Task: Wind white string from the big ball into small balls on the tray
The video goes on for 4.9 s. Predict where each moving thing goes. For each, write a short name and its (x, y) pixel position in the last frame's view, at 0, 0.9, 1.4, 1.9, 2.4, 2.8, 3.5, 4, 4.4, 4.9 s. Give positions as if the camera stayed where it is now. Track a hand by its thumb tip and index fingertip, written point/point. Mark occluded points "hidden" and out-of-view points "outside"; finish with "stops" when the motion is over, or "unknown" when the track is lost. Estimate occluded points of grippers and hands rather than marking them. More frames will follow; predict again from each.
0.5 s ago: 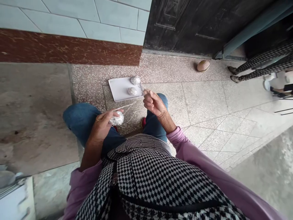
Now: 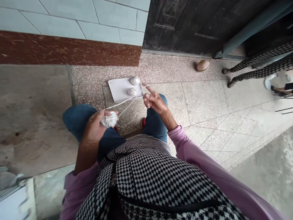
white string ball: (109, 119) (92, 95) (82, 89) (47, 96) (117, 105) (123, 110) (121, 111) (122, 113) (128, 116) (122, 110)
left hand: (102, 109)/(106, 116) (87, 89)/(85, 87) (80, 88)/(69, 87) (39, 90)/(48, 91) (117, 105)/(115, 99) (126, 110)/(124, 105) (123, 112)/(121, 110) (128, 114)/(122, 109) (129, 118)/(127, 112) (127, 112)/(119, 108)
right hand: (141, 94)/(139, 89) (152, 115)/(146, 116) (158, 127)/(153, 127) (159, 89)/(155, 90) (123, 110)/(120, 100) (124, 111)/(122, 106) (123, 109)/(127, 116) (122, 111)/(130, 116) (124, 104)/(132, 111) (120, 122)/(128, 126)

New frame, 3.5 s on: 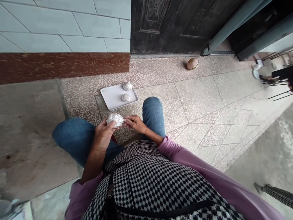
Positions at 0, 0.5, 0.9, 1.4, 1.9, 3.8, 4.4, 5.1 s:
white string ball: (115, 120) (117, 121) (123, 123) (116, 119) (124, 123) outside (90, 115) outside
left hand: (118, 120)/(115, 119) (123, 122)/(117, 117) (124, 125)/(122, 119) (122, 120)/(114, 116) (123, 124)/(121, 119) outside (85, 117)/(85, 115) outside
right hand: (118, 117)/(122, 123) (116, 120)/(125, 123) (118, 112)/(127, 117) (115, 131)/(124, 134) (119, 113)/(129, 119) (182, 90)/(181, 93) (100, 115)/(97, 118) (161, 88)/(165, 93)

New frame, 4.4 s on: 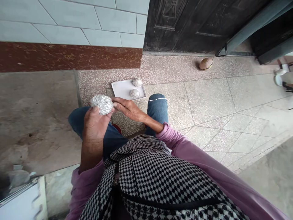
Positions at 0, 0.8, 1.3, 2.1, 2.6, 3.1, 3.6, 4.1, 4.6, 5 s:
white string ball: (102, 104) (25, 120) (23, 126) (33, 121) (111, 100) (123, 106) (130, 110) (129, 111) (127, 109) (133, 114)
left hand: (97, 105)/(97, 104) (23, 109)/(24, 118) (15, 123)/(18, 130) (27, 122)/(27, 129) (112, 101)/(106, 99) (126, 105)/(120, 103) (129, 112)/(128, 106) (133, 114)/(127, 108) (129, 111)/(123, 106) (134, 116)/(131, 111)
right hand: (110, 105)/(107, 108) (171, 85)/(174, 91) (179, 63)/(184, 72) (209, 51)/(208, 66) (137, 89)/(135, 89) (124, 122)/(129, 125) (129, 101)/(137, 109) (127, 110)/(134, 115) (128, 117)/(134, 123) (127, 110)/(137, 113)

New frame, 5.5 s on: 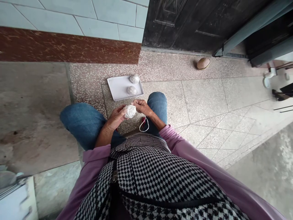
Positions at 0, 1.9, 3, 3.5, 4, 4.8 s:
white string ball: (130, 111) (27, 100) (124, 108) (120, 105) (129, 110) (121, 105)
left hand: (128, 109)/(128, 107) (8, 102)/(30, 105) (126, 108)/(122, 103) (123, 106)/(118, 102) (130, 113)/(127, 105) (126, 107)/(118, 101)
right hand: (124, 100)/(136, 107) (196, 80)/(194, 82) (122, 102)/(122, 107) (124, 107)/(127, 114) (123, 95)/(133, 102) (118, 117)/(129, 120)

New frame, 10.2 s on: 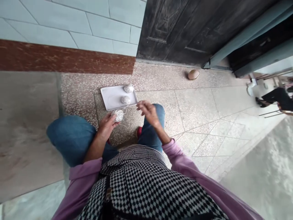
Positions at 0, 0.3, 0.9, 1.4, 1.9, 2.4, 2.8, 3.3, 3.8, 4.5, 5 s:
white string ball: (118, 116) (118, 119) (116, 118) (122, 121) (119, 118) (115, 116) (123, 122) (121, 121) (122, 122) (96, 120) (117, 121)
left hand: (117, 115)/(113, 115) (119, 118)/(115, 117) (120, 118)/(116, 114) (123, 122)/(121, 117) (119, 119)/(119, 115) (118, 117)/(112, 113) (124, 119)/(123, 119) (125, 120)/(121, 117) (125, 124)/(123, 117) (86, 118)/(100, 113) (115, 117)/(117, 117)
right hand: (137, 105)/(137, 107) (118, 124)/(118, 118) (120, 126)/(122, 130) (118, 110)/(129, 117) (120, 113)/(127, 122) (114, 130)/(123, 135) (117, 114)/(126, 119) (116, 112)/(127, 117) (124, 110)/(133, 113) (155, 93)/(161, 97) (152, 99)/(151, 100)

